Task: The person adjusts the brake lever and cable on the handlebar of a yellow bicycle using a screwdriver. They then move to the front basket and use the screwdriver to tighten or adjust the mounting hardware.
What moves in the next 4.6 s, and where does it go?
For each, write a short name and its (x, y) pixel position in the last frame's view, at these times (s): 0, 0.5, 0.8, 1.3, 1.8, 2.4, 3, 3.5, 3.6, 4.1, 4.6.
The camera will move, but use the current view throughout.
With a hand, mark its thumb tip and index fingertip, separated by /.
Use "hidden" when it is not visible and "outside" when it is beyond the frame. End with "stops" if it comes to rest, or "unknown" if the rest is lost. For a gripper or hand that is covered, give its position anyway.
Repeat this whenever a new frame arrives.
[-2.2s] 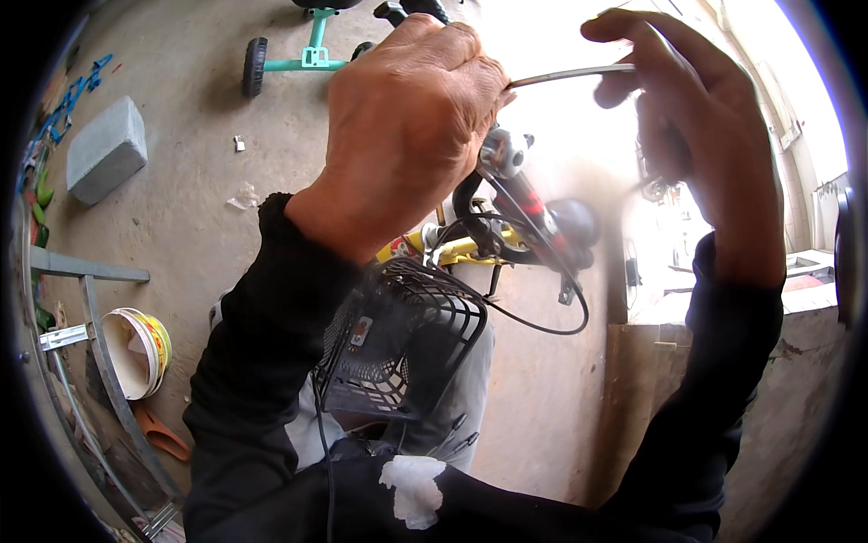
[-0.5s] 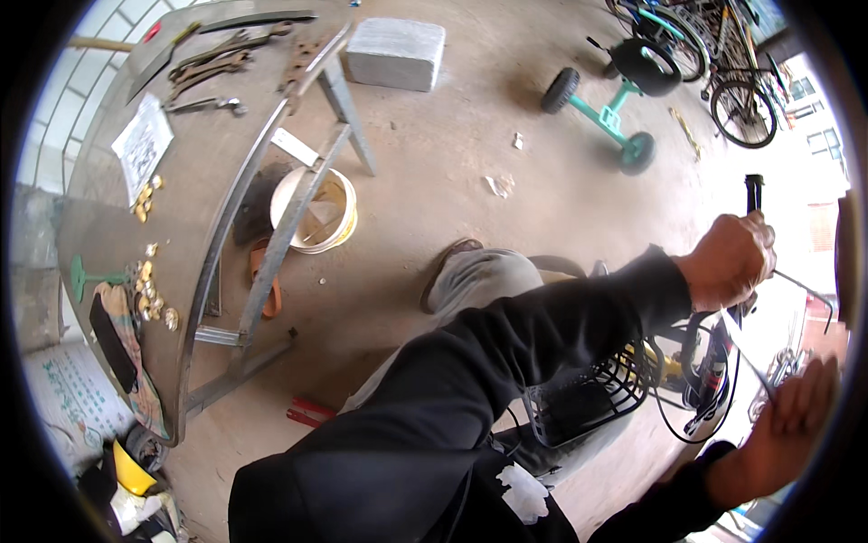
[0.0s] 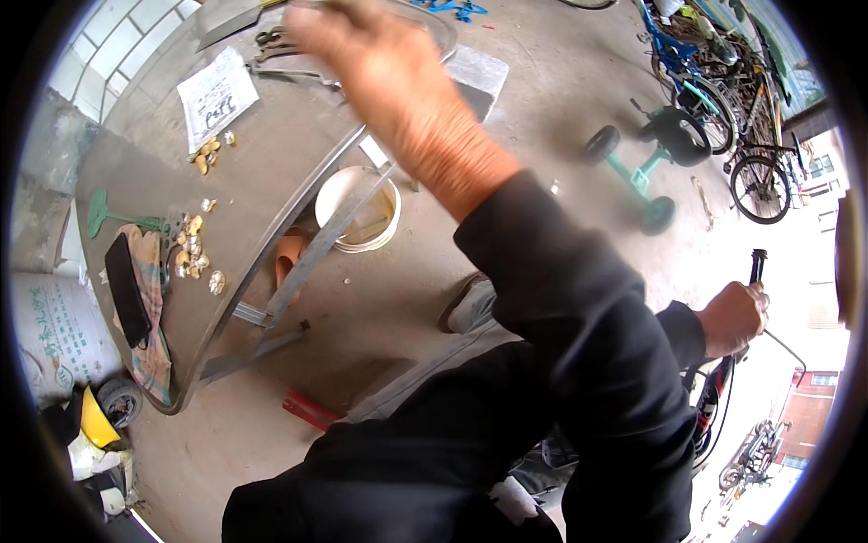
long silver hex key: (788, 350) (783, 343) (779, 339) (777, 339) (775, 332) (772, 332) (774, 327) (773, 331) (771, 336) (770, 338) (760, 333)
thin silver hex key: (548, 275) (245, 136) hidden hidden hidden hidden hidden hidden hidden hidden hidden
yellow bicycle with black basket: (705, 400) (670, 396) (700, 380) (709, 367) (710, 367) (705, 364) (702, 364) (698, 361) stops
left hand: (748, 330)/(746, 328) (738, 332)/(739, 325) (752, 321)/(754, 315) (750, 318)/(757, 311) (746, 259)/(738, 263) (739, 275)/(739, 285) (746, 289)/(744, 293) (748, 294)/(741, 304) stops
right hand: (304, 37)/(335, 24) (765, 403)/(764, 369) (794, 376)/(815, 348) (796, 365)/(809, 338) (804, 359)/(810, 336) (808, 353)/(812, 331) (808, 348)/(814, 329) (809, 336)/(804, 338) (808, 338)/(800, 349) (802, 343)/(798, 352) (785, 342)/(785, 335)

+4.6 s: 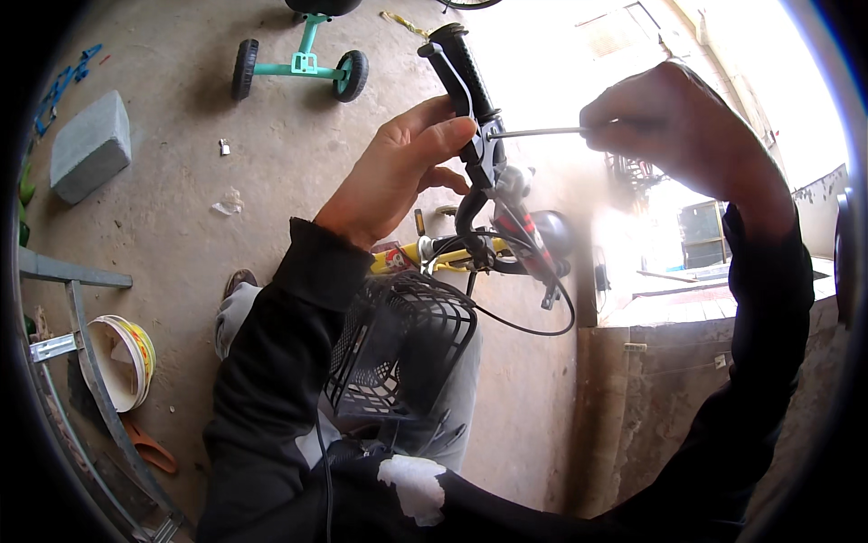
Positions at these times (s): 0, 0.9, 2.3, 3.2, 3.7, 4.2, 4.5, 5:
long silver hex key: (545, 132) (538, 131) (531, 138) (516, 129) (539, 129) (541, 131) (544, 115) (555, 139)
yellow bicycle with black basket: (448, 254) (448, 260) (436, 261) (443, 265) (455, 272) (448, 269) (447, 268) (456, 268)
left hand: (474, 123)/(485, 123) (470, 122)/(481, 124) (470, 124)/(479, 119) (471, 124)/(481, 120) (464, 114)/(474, 124) (470, 120)/(476, 119) (461, 123)/(471, 115) (461, 109)/(472, 122)
right hand: (602, 137)/(594, 124) (569, 134)/(606, 136) (557, 144)/(598, 151) (543, 132)/(580, 134) (568, 135)/(587, 117) (576, 133)/(585, 102) (580, 132)/(601, 127) (600, 157)/(595, 146)

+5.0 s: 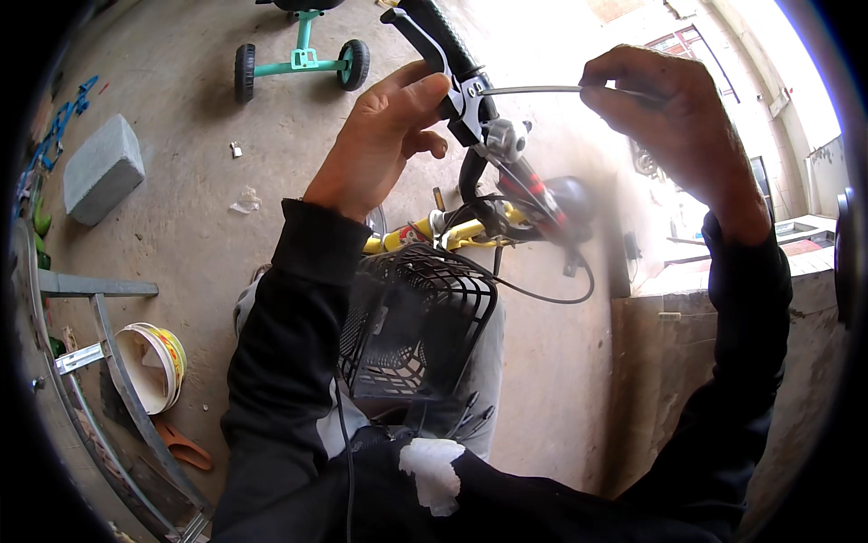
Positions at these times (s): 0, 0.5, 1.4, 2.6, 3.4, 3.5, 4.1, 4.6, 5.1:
long silver hex key: (545, 88) (538, 91) (533, 100) (530, 99) (522, 79) (520, 71) (605, 239) (508, 300) (430, 342)
yellow bicycle with black basket: (456, 233) (455, 232) (455, 230) (455, 230) (453, 231) (446, 227) (490, 255) (511, 265) (492, 261)
left hand: (436, 69)/(458, 83) (436, 72)/(455, 86) (437, 70)/(454, 82) (434, 71)/(455, 87) (445, 76)/(462, 80) (431, 71)/(449, 79) (229, 177)/(248, 162) (356, 356)/(321, 320) (293, 307)/(290, 291)
right hand: (596, 101)/(589, 91) (590, 105)/(582, 97) (584, 117)/(578, 106) (580, 120)/(571, 114) (564, 72)/(565, 70) (567, 52)/(569, 53) (607, 266)/(590, 271) (514, 334)/(500, 341) (439, 362)/(435, 377)

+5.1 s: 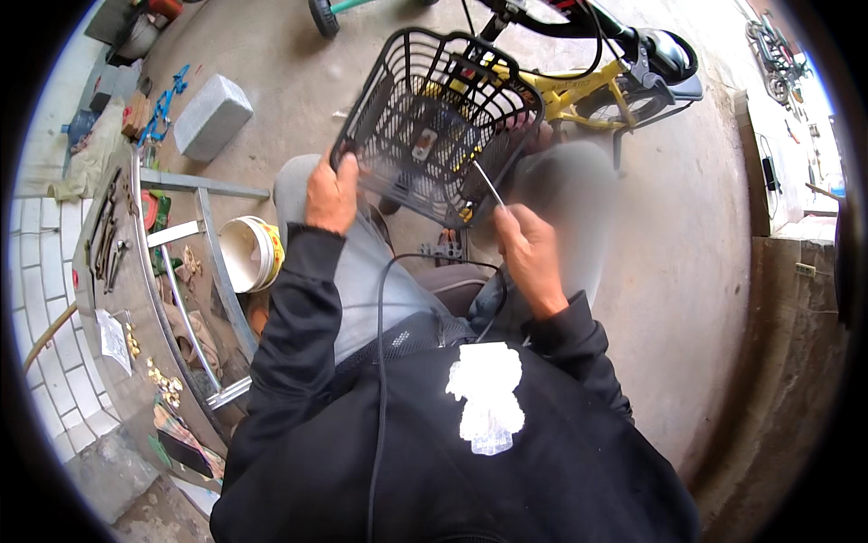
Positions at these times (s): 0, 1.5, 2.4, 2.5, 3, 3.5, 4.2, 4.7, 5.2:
long silver hex key: (490, 186) (472, 193) (474, 183) (475, 183) (474, 189) (492, 175) (426, 112) (438, 123) (444, 115)
yellow bicycle with black basket: (556, 95) (530, 92) (561, 96) stops
black smartphone: (184, 452) (184, 452) (181, 445) (179, 442) (167, 438) stops
left hand: (348, 153)/(354, 146) (312, 125)/(322, 130) (173, 442)/(171, 463) (173, 436)/(171, 459) (173, 432)/(168, 451) (171, 429)/(172, 450) (170, 435)/(175, 458) (172, 433)/(176, 457) (171, 431)/(169, 456)
right hand: (500, 211)/(497, 232) (476, 205)/(477, 213) (470, 191)/(470, 204) (472, 192)/(472, 205) (471, 196)/(475, 216) (490, 189)/(484, 203) (448, 113)/(463, 115) (459, 116)/(465, 117) (463, 111)/(464, 111)

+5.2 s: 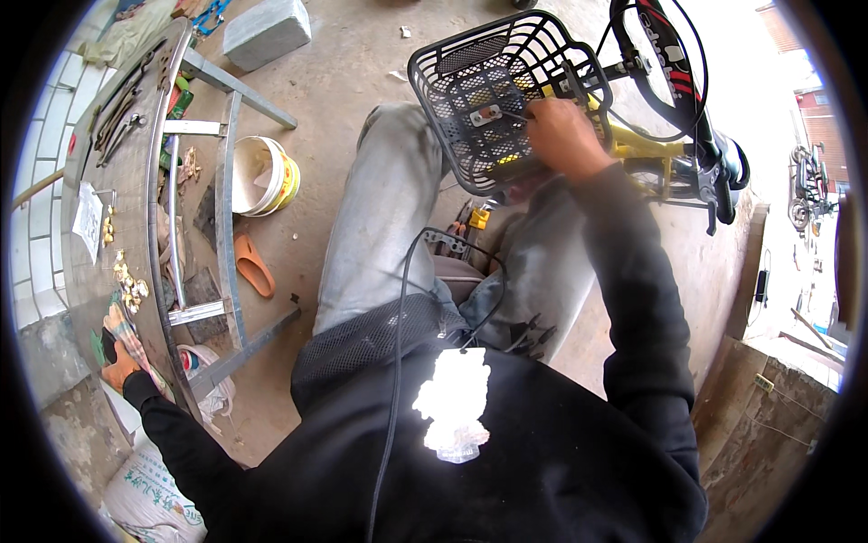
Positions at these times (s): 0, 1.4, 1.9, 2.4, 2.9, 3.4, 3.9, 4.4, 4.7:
long silver hex key: (515, 117) (526, 123) (554, 115) (592, 105) (578, 207) (567, 202) (545, 213) (555, 242) (601, 239)
black smartphone: (110, 346) (97, 356) (101, 342) (129, 371) stops
left hand: (115, 339)/(106, 365) (128, 340)/(94, 356) (126, 335)/(94, 342) (84, 334)/(78, 339) (314, 196)/(290, 165) (373, 159)/(335, 137) (365, 153)/(333, 136) (321, 161)/(289, 144) (350, 114)/(330, 92)
right hand: (535, 120)/(535, 121) (547, 125)/(545, 119) (551, 121)/(551, 117) (598, 138)/(605, 136) (584, 231)/(587, 231) (572, 227)/(578, 226) (552, 240)/(556, 240) (558, 263)/(555, 263) (593, 251)/(581, 266)

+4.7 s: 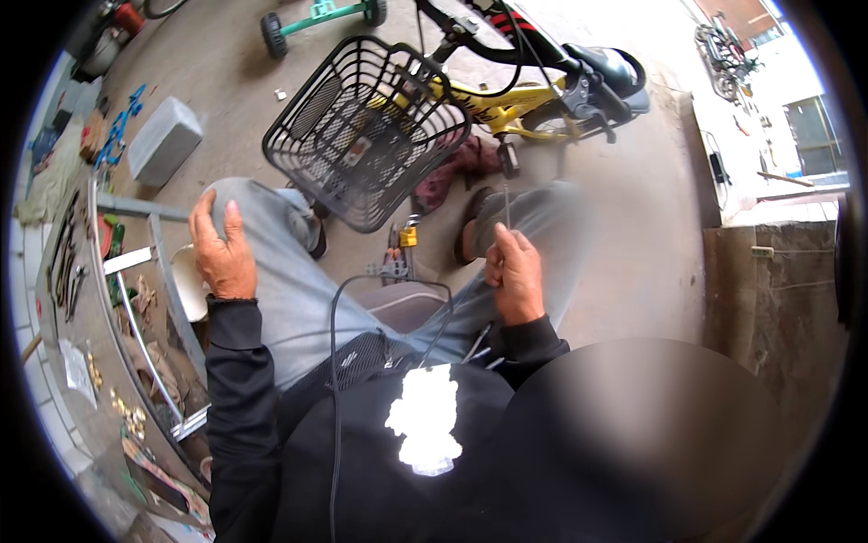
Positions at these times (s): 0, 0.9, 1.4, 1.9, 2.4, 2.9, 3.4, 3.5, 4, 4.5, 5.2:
long silver hex key: (507, 210) hidden hidden hidden (573, 81) (558, 77) (560, 70) (559, 71) (555, 73) (553, 71) (557, 93)
yellow bicycle with black basket: (496, 106) (495, 84) (503, 93) (537, 80) (550, 79) (558, 73) (556, 72) (556, 72) (546, 81) (545, 81) (540, 77)
left hand: (232, 206)/(212, 193) (282, 164)/(287, 152) (300, 145)/(305, 135) (368, 110)/(365, 101) (397, 70)/(395, 80) (384, 36)/(398, 56) (395, 57)/(406, 61) (395, 57)/(406, 63) (388, 58)/(399, 67) (386, 74)/(395, 82) (385, 80)/(398, 90)
right hand: (504, 225)/(500, 244) (598, 87)/(591, 87) (598, 90)/(590, 90) (579, 84)/(565, 82) (565, 86)/(554, 85) (554, 90)/(542, 91) (554, 83)/(544, 80) (554, 85)/(544, 81) (553, 88)/(540, 88) (552, 88)/(540, 85) (575, 93)/(571, 87)

